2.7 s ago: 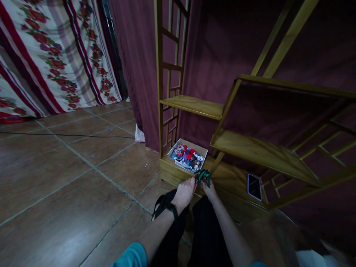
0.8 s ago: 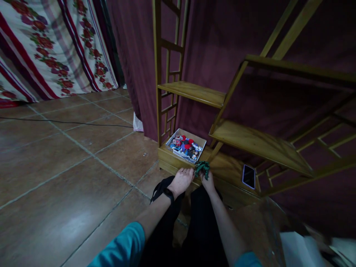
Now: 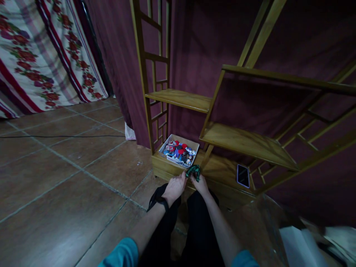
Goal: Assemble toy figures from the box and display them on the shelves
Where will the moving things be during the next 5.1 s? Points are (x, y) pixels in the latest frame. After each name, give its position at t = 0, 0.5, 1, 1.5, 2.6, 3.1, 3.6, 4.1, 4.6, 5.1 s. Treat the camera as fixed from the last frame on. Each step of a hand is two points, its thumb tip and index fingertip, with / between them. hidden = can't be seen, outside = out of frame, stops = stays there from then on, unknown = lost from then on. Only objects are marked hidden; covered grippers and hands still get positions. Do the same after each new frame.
right hand: (192, 176)/(191, 178) (191, 175)/(191, 176) (195, 171)/(194, 169) stops

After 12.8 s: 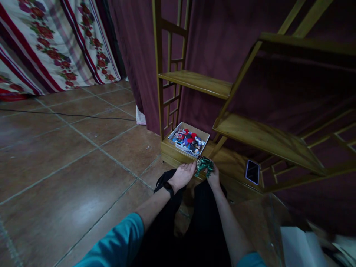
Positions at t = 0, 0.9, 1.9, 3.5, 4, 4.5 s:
green toy figure: (204, 166) (199, 157) (297, 134) outside outside outside
left hand: (195, 171)/(197, 163) (196, 168)/(195, 167) (279, 146)/(264, 135) outside outside outside
right hand: (205, 167)/(206, 160) (202, 167)/(200, 167) (297, 154)/(289, 151) outside unknown

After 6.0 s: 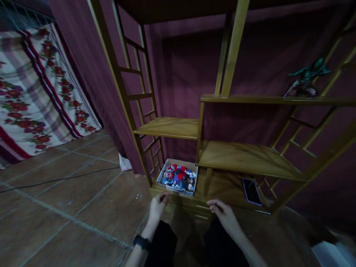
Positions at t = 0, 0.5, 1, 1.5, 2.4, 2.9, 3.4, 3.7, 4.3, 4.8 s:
small silver toy figure: hidden hidden hidden (164, 178) (175, 189) (182, 197) (181, 197) (180, 198) (185, 201) (184, 207)
left hand: (170, 196)/(170, 195) (163, 174)/(163, 173) (163, 178)/(164, 177) (165, 180)/(165, 178) (175, 196)/(175, 194) (181, 208)/(181, 204) (177, 206)/(177, 202) (178, 205)/(180, 205) (179, 210)/(183, 211) (185, 211)/(185, 212)
right hand: (213, 206)/(208, 205) (189, 182)/(185, 182) (173, 178)/(171, 179) (171, 177)/(170, 179) (185, 195)/(183, 193) (190, 201)/(188, 204) (188, 201)/(185, 203) (188, 200)/(185, 202) (189, 200)/(186, 202) (182, 207)/(182, 209)

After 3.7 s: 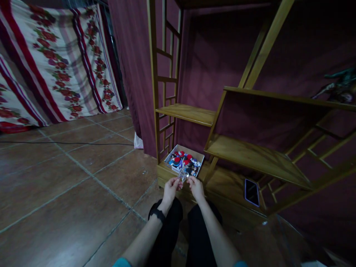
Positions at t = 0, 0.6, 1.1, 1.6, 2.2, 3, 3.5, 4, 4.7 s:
small silver toy figure: (183, 176) (187, 179) (185, 183) (185, 179) (184, 177) (186, 179) (185, 178) (181, 176) (181, 177)
left hand: (181, 180)/(182, 181) (182, 182)/(184, 186) (186, 185)/(186, 187) (183, 183)/(182, 184) (183, 184)/(180, 182) (184, 184)/(184, 181) (184, 185)/(184, 182) (184, 185)/(183, 185) (185, 184)/(185, 183)
right hand: (190, 179)/(187, 181) (190, 180)/(187, 181) (184, 183)/(183, 185) (184, 182)/(183, 183) (185, 183)/(184, 182) (186, 182)/(185, 181) (187, 182)/(186, 180) (182, 184)/(181, 184) (190, 180)/(187, 179)

